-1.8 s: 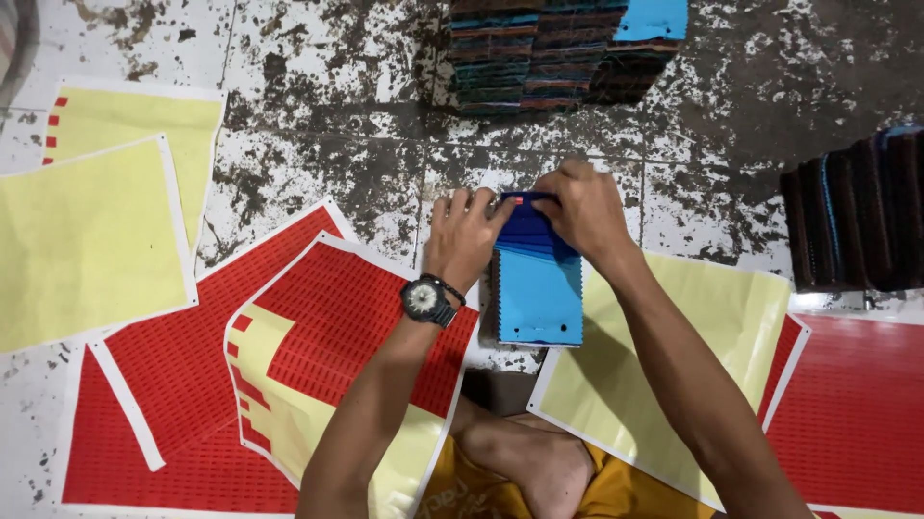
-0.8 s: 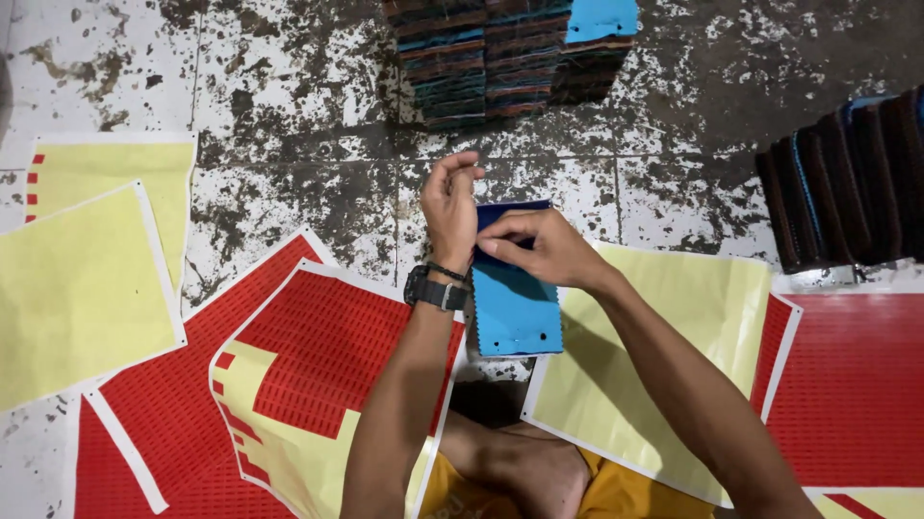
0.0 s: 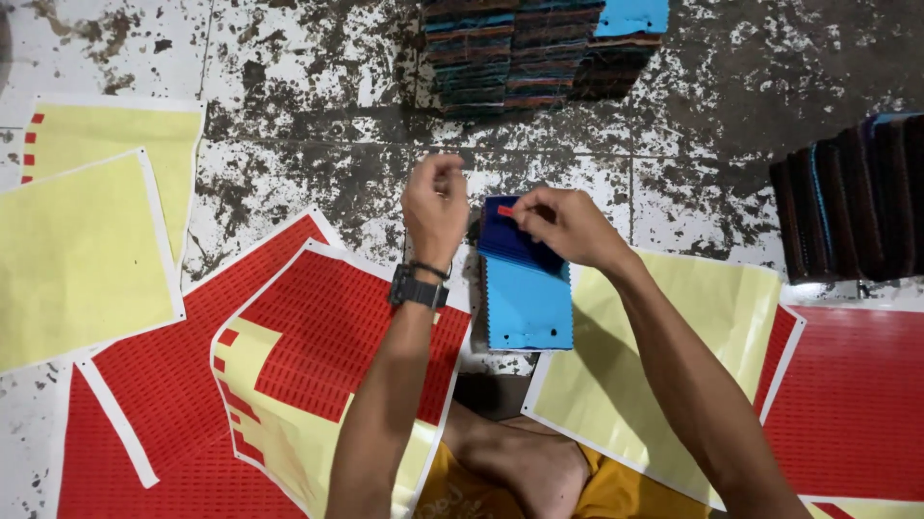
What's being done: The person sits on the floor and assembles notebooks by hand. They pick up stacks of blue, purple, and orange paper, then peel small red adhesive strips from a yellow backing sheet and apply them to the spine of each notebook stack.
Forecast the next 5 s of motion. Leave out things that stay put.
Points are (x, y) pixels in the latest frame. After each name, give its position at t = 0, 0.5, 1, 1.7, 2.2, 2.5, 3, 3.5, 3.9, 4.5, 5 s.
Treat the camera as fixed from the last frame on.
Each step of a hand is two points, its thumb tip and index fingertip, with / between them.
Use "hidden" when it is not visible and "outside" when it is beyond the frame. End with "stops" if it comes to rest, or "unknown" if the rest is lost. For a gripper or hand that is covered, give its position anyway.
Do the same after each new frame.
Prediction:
small red sticker: hidden hidden hidden hidden hidden (500, 239) (498, 205) (497, 204) (499, 205) hidden hidden
left hand: (456, 172)/(459, 162) (470, 213)/(492, 209) (469, 214)/(491, 206) (453, 205)/(466, 187) (490, 154)/(508, 146) (453, 148)/(459, 133) (466, 214)/(480, 211) (477, 215)/(493, 206) (458, 207)/(478, 185) (479, 193)/(495, 206) (476, 195)/(498, 210)
right hand: (520, 220)/(515, 218) (514, 211)/(512, 208) (524, 205)/(529, 200) (524, 201)/(533, 209) (505, 253)/(496, 245) (515, 244)/(510, 238) (510, 209)/(509, 208) (525, 206)/(523, 184) (522, 200)/(529, 207) (521, 252)/(507, 210) (533, 239)/(521, 217)

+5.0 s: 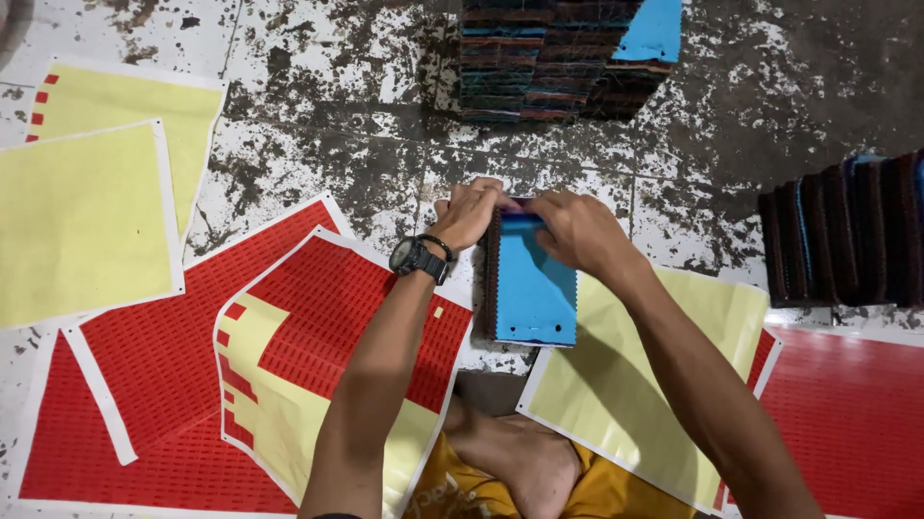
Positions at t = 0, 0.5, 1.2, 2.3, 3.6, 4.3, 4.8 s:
fabric swatch book: (534, 272) (538, 280) (515, 272) stops
yellow backing sheet with red stickers: (653, 383) (653, 383) (653, 383) (689, 367) (730, 376) stops
small red sticker: hidden hidden hidden (738, 450) (732, 413) (725, 390) (743, 384)
small red sticker: hidden hidden hidden hidden (721, 440) (730, 403) (747, 404)
left hand: (499, 187)/(516, 205) (515, 221)/(521, 216) (668, 357)/(693, 343) (704, 460)/(728, 442) (731, 449)/(728, 413) (725, 432)/(718, 386) (746, 447)/(734, 378)
right hand: (544, 238)/(535, 216) (529, 352)/(518, 348) (778, 421)/(791, 404) (724, 450)/(745, 455) (725, 436)/(740, 443) (720, 428)/(737, 434) (725, 451)/(737, 442)

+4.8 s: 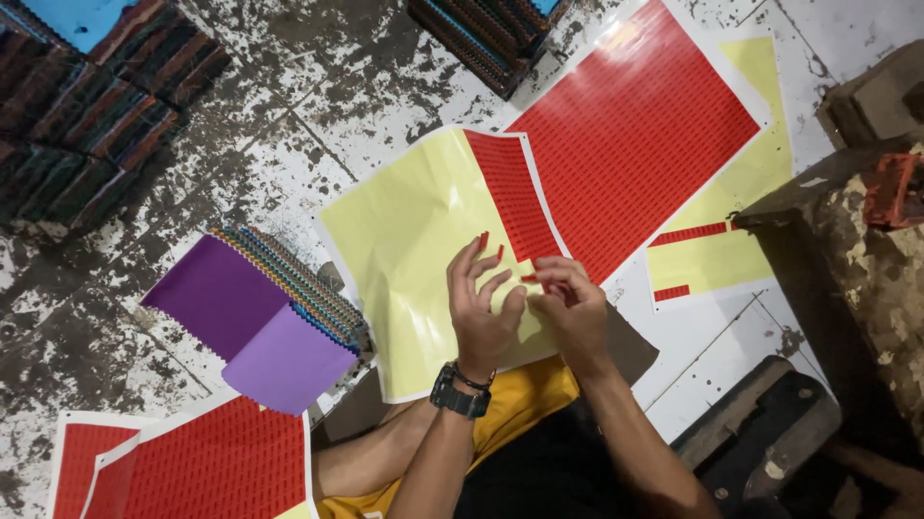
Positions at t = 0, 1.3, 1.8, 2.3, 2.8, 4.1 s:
small red sticker: (484, 239) (459, 235) (459, 233) (461, 236) (461, 240) hidden
small red sticker: (528, 278) (501, 266) (500, 263) (500, 262) (499, 267) (126, 390)
left hand: (525, 288)/(475, 241) (449, 274)/(447, 241) (434, 272)/(445, 238) (435, 276)/(447, 241) (437, 280)/(448, 247) (42, 440)/(120, 390)
right hand: (526, 295)/(531, 277) (517, 260)/(534, 249) (502, 305)/(512, 299) (522, 252)/(541, 237) (513, 248)/(523, 248) (146, 382)/(142, 380)

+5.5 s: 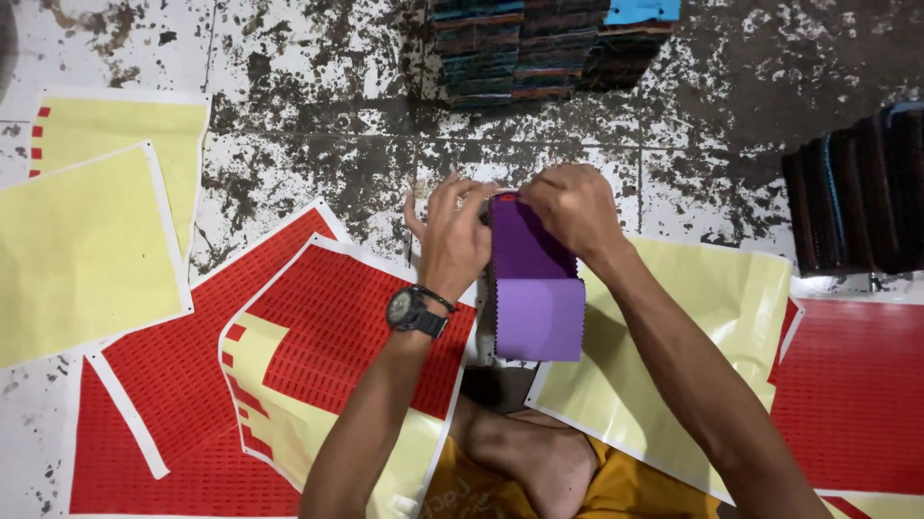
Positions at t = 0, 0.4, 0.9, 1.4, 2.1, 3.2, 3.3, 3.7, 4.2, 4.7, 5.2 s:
small red sticker: hidden hidden hidden hidden hidden hidden hidden hidden (502, 217) (507, 200) (509, 197)
right hand: (522, 191)/(531, 200) (521, 228)/(519, 210) (515, 200)/(512, 198) (516, 200)/(514, 199) (522, 194)/(528, 203) (518, 209)/(514, 208) (517, 210)/(512, 207) (526, 188)/(534, 200) (519, 222)/(513, 217) (516, 205)/(511, 203) (526, 196)/(530, 199)

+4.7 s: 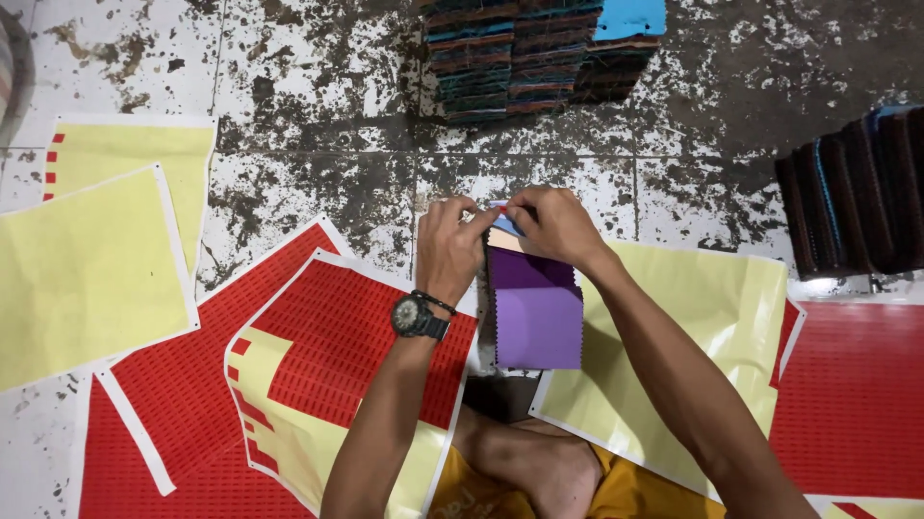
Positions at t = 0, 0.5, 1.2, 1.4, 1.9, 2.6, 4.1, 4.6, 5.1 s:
small red sticker: hidden hidden (464, 246) (462, 244) (494, 239) (503, 212) hidden hidden hidden
small red sticker: hidden hidden (462, 256) (460, 254) (493, 251) hidden (506, 215) (505, 211) (504, 208)
small red sticker: hidden hidden (454, 269) (452, 269) (484, 265) hidden hidden hidden hidden
left hand: (470, 223)/(495, 215) (472, 226)/(495, 212) (468, 206)/(474, 190) (469, 205)/(472, 191) (499, 187)/(515, 182) (474, 226)/(491, 221) (453, 188)/(459, 178) (479, 215)/(501, 213) (465, 222)/(485, 209)
right hand: (512, 215)/(507, 213) (522, 206)/(526, 209) (525, 214)/(528, 210) (525, 212)/(535, 221) (507, 243)/(500, 240) (513, 219)/(508, 216) (518, 221)/(514, 219) (515, 219)/(513, 218) (528, 200)/(532, 208)

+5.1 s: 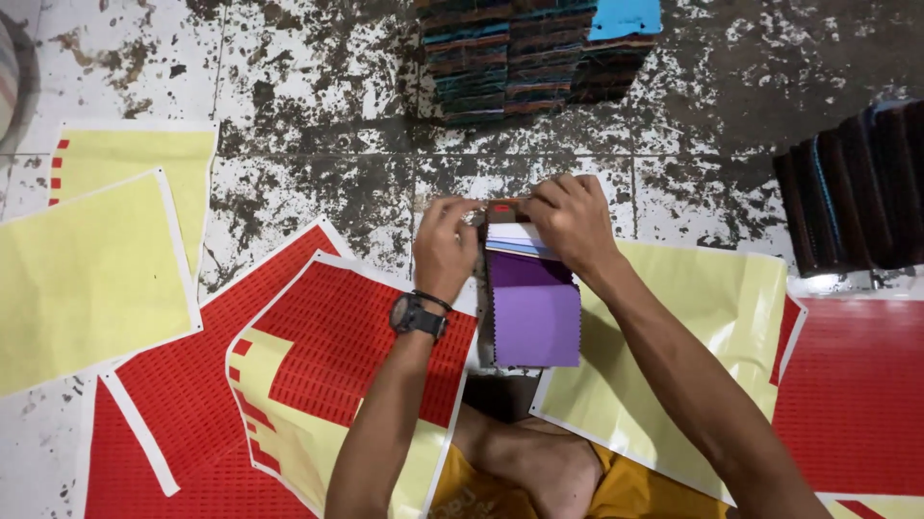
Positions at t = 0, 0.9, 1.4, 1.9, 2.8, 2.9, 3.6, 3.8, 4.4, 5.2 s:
small red sticker: hidden (495, 239) (500, 209) (501, 204) hidden hidden hidden hidden hidden hidden
left hand: (462, 222)/(482, 209) (466, 169)/(479, 160) (469, 218)/(485, 217) (479, 217)/(497, 212) (491, 191)/(497, 226) (480, 196)/(495, 227) (501, 231)/(505, 221) (503, 232)/(506, 220) (700, 360)/(728, 345) (772, 417)/(777, 390)
right hand: (524, 200)/(528, 208) (508, 247)/(503, 240) (514, 220)/(513, 217) (531, 214)/(523, 194) (529, 248)/(521, 210) (528, 239)/(525, 213) (543, 364)/(536, 347) (519, 377)/(523, 344) (821, 393)/(829, 367) (767, 396)/(786, 402)

